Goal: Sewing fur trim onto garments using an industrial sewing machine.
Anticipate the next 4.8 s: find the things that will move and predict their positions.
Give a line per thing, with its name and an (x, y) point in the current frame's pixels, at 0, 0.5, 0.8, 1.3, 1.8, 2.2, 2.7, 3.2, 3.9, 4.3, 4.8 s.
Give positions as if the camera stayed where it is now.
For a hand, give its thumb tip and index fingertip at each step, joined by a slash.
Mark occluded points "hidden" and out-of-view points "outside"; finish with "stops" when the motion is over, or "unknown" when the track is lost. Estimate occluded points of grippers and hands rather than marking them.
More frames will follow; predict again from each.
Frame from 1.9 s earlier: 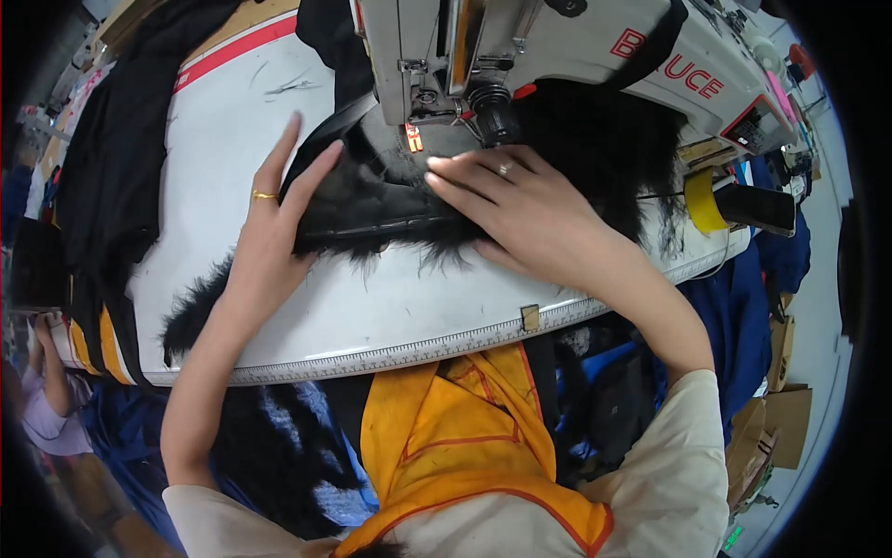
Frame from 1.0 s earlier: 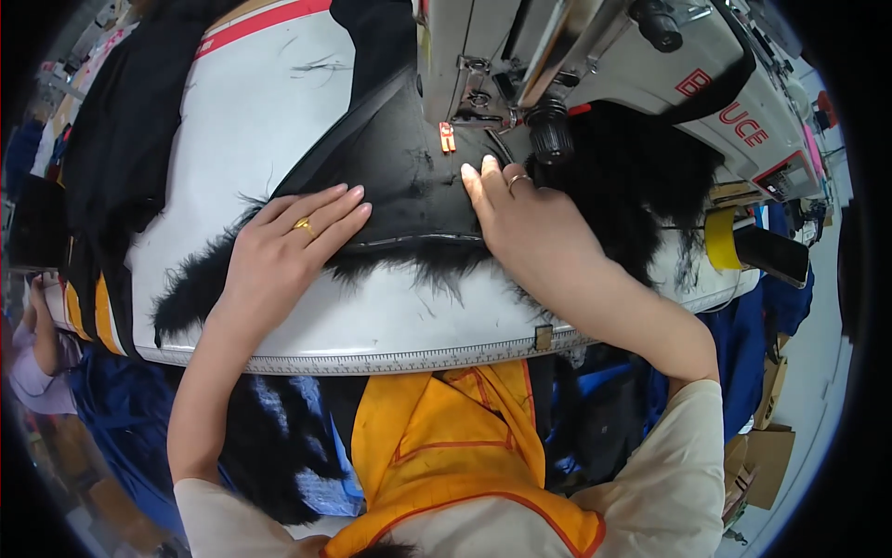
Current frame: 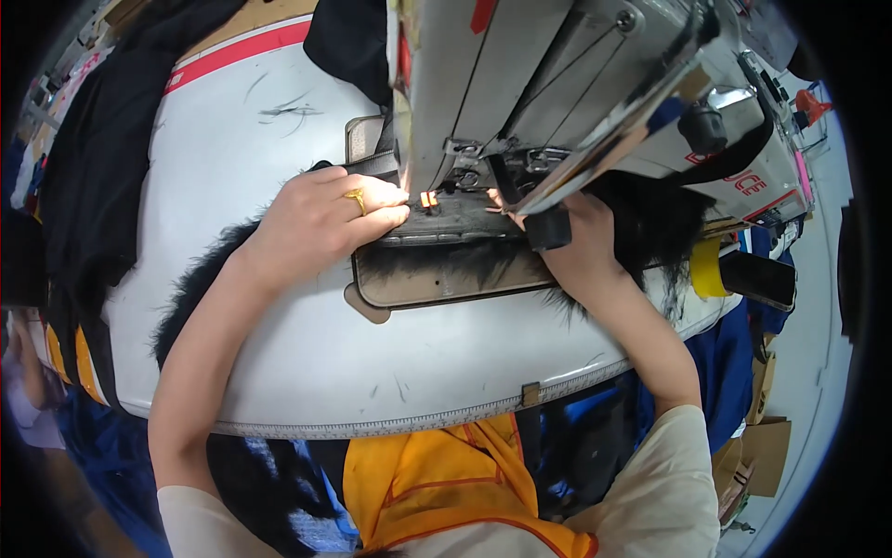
black fur-trimmed garment: (453, 220) (455, 223) (437, 216) (434, 249) (433, 247) (462, 234) (468, 228) (445, 241) (428, 261) (456, 235) (464, 231)
black fur strip: (202, 279) (203, 276) (184, 289) (190, 306) (197, 298) (228, 255) (237, 251) (215, 255) (213, 250) (222, 231) (231, 228)
left hand: (368, 230)/(395, 218) (377, 224)/(409, 214) (342, 226)/(374, 211) (354, 274)/(381, 248) (364, 270)/(392, 246) (389, 237)/(414, 220) (387, 226)/(408, 208) (358, 255)/(385, 237) (355, 247)/(389, 229) (364, 230)/(401, 218) (377, 219)/(415, 205)
right hand: (511, 211)/(521, 206) (513, 211)/(532, 217) (518, 206)/(525, 205) (523, 268)/(476, 233) (504, 257)/(460, 220) (522, 222)/(527, 215) (512, 215)/(516, 207) (538, 245)/(488, 217) (477, 260)/(437, 231) (510, 213)/(518, 215) (529, 217)/(526, 210)

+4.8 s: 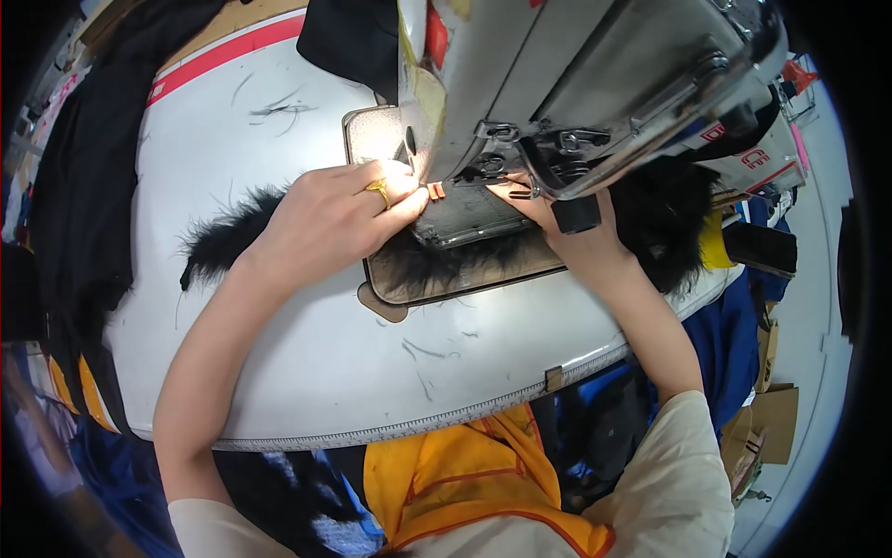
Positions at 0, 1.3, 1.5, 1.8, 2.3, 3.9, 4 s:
black fur-trimmed garment: (471, 220) (471, 235) (468, 229) (474, 216) (475, 217) (569, 218) (568, 218)
black fur strip: (227, 237) (238, 246) (232, 249) (245, 249) (245, 251) (506, 332) (505, 332)
left hand: (380, 215)/(419, 197) (387, 222)/(410, 207) (385, 229)/(406, 210) (392, 228)/(424, 205) (392, 220)/(420, 204) (389, 251)/(393, 230) (392, 253)/(396, 231)
right hand: (534, 202)/(532, 195) (496, 218)/(487, 214) (511, 213)/(512, 215) (513, 195)/(513, 199) (505, 196)/(505, 195) (436, 253)/(437, 233) (437, 247)/(440, 229)

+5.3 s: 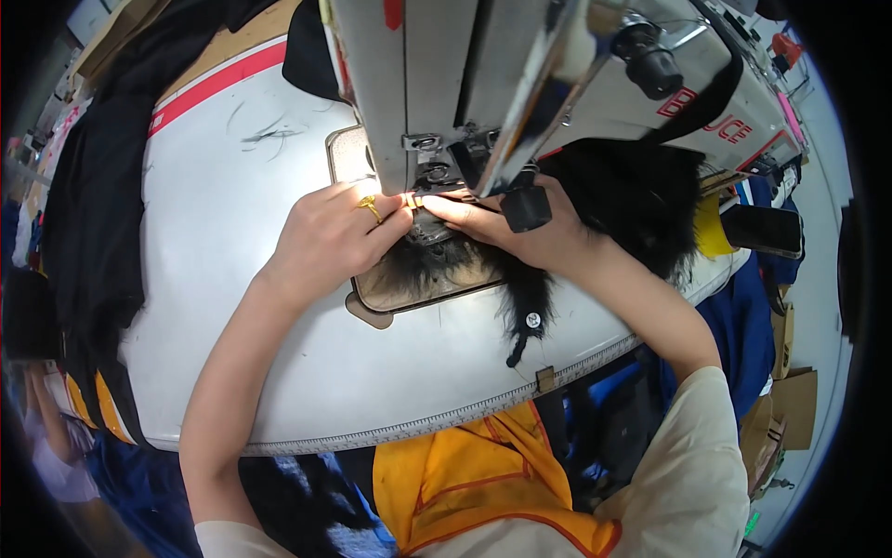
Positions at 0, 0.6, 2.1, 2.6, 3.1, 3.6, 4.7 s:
black fur-trimmed garment: (592, 195) (593, 190) (527, 204) (525, 209) (542, 213) (560, 204) (512, 196)
red and yellow scissors: hidden hidden hidden hidden (612, 469) (512, 334) (743, 290)
black fur strip: (527, 300) (532, 289) (346, 362) (346, 376) (348, 369) (342, 405) hidden
left hand: (384, 226)/(400, 216) (372, 213)/(390, 205) (351, 262)/(353, 234) (360, 256)/(359, 226) (394, 251)/(396, 211) (384, 276)/(367, 266) (568, 459)/(578, 454)
right hand: (462, 227)/(461, 210) (456, 244)/(475, 211) (704, 187)/(705, 167) (744, 209)/(748, 195) (610, 491)/(571, 425) (479, 346)/(481, 347) (745, 263)/(758, 245)

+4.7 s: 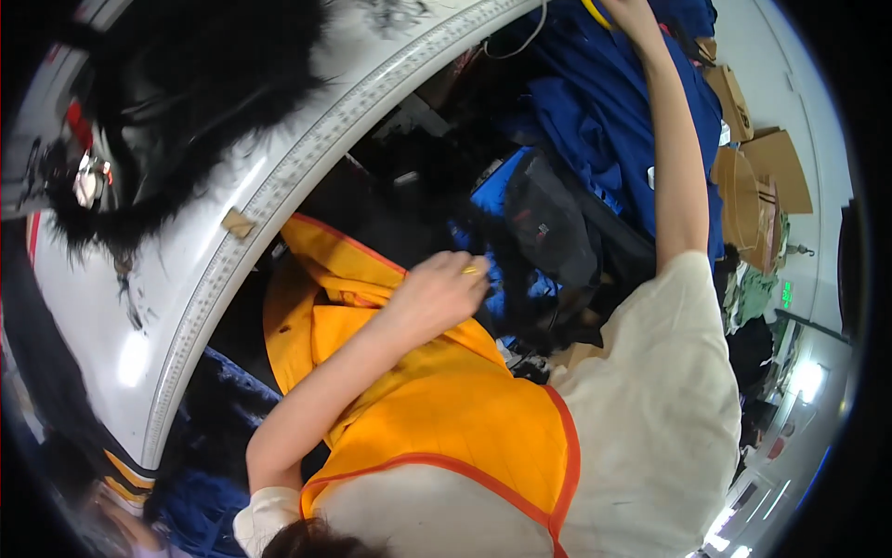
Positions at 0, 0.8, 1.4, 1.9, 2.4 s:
black fur-trimmed garment: (195, 98) (235, 104) (263, 65) (93, 126) (54, 284)
red and yellow scissors: (596, 11) outside stops
left hand: (456, 294)/(469, 282) (105, 269)/(90, 238) (117, 233)/(107, 205) (57, 195)/(60, 172) unknown
right hand: outside outside (177, 168)/(129, 170) (185, 88)/(176, 76) (173, 68)/(158, 56)

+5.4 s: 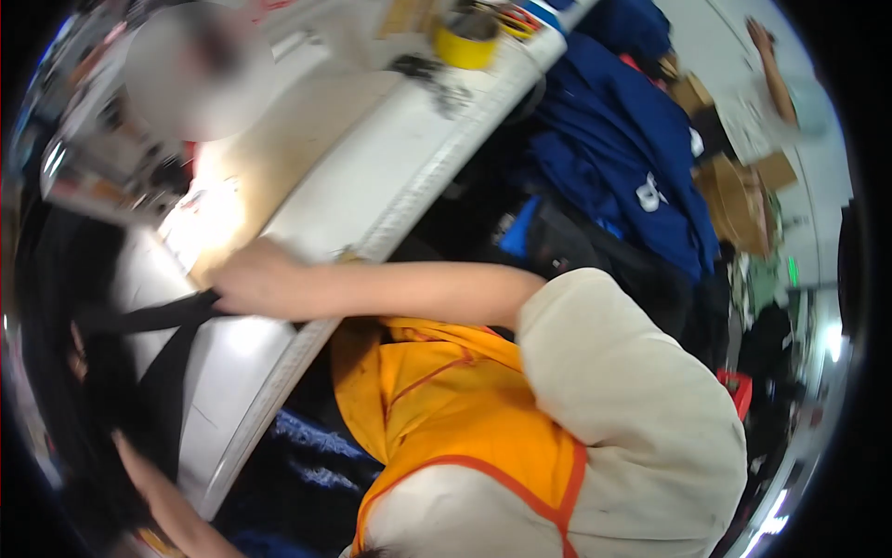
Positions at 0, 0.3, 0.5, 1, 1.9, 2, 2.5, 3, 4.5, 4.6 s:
black fur-trimmed garment: (91, 335) (103, 341) (112, 360) (109, 386) stops
black fur strip: hidden hidden hidden hidden (586, 319) (586, 319) (550, 326) (562, 334) (487, 388) (487, 389)
left hand: (89, 347)/(68, 320) (80, 334)/(71, 315) (166, 321)/(145, 288) (158, 365)/(149, 341) (385, 477)/(336, 439) (352, 476)/(304, 443) (382, 381)/(367, 351) (465, 359)/(473, 331) (473, 369)/(478, 361) (471, 367)/(473, 361)
right hand: (213, 337)/(212, 312) (213, 322)/(199, 310) (215, 296)/(201, 281) (529, 310)/(502, 291) (774, 349)/(770, 331) (773, 338)/(766, 323) (543, 321)/(536, 309) (554, 325)/(545, 328) (455, 334)/(454, 320) (452, 331)/(451, 316)

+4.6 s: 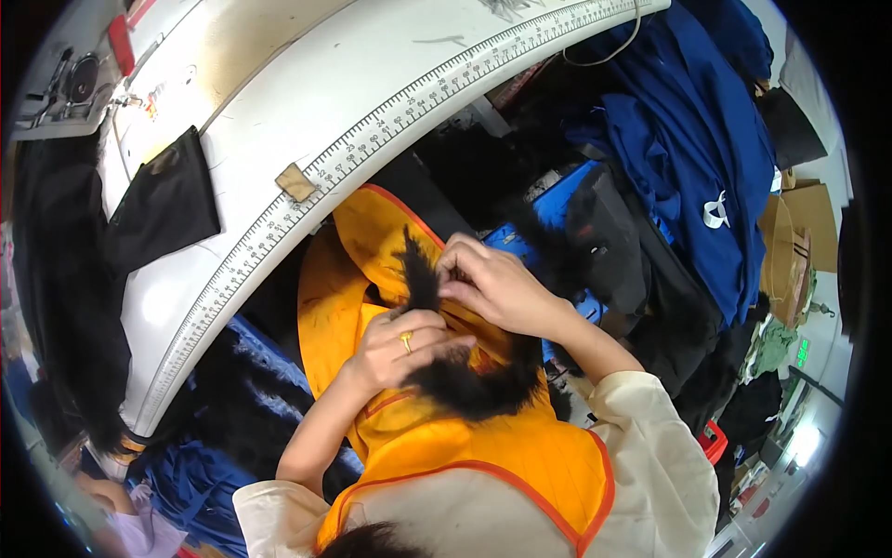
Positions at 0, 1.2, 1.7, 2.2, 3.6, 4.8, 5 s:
black fur strip: (460, 384) (414, 295) (411, 292) (376, 272) hidden hidden hidden
black fur strip: (551, 248) (551, 248) (551, 248) (544, 263) (168, 462) (254, 147) (196, 225)
left hand: (452, 349)/(456, 344) (382, 275)/(413, 234) (468, 351)/(520, 315) (355, 275)/(380, 246) (109, 422)/(91, 416) (179, 167)/(181, 179) (138, 230)/(141, 213)
right hand: (443, 298)/(447, 279) (477, 362)/(463, 328) (480, 357)/(466, 342) (514, 285)/(529, 276) (253, 374)/(226, 345) (359, 102)/(336, 59) (294, 156)/(252, 131)

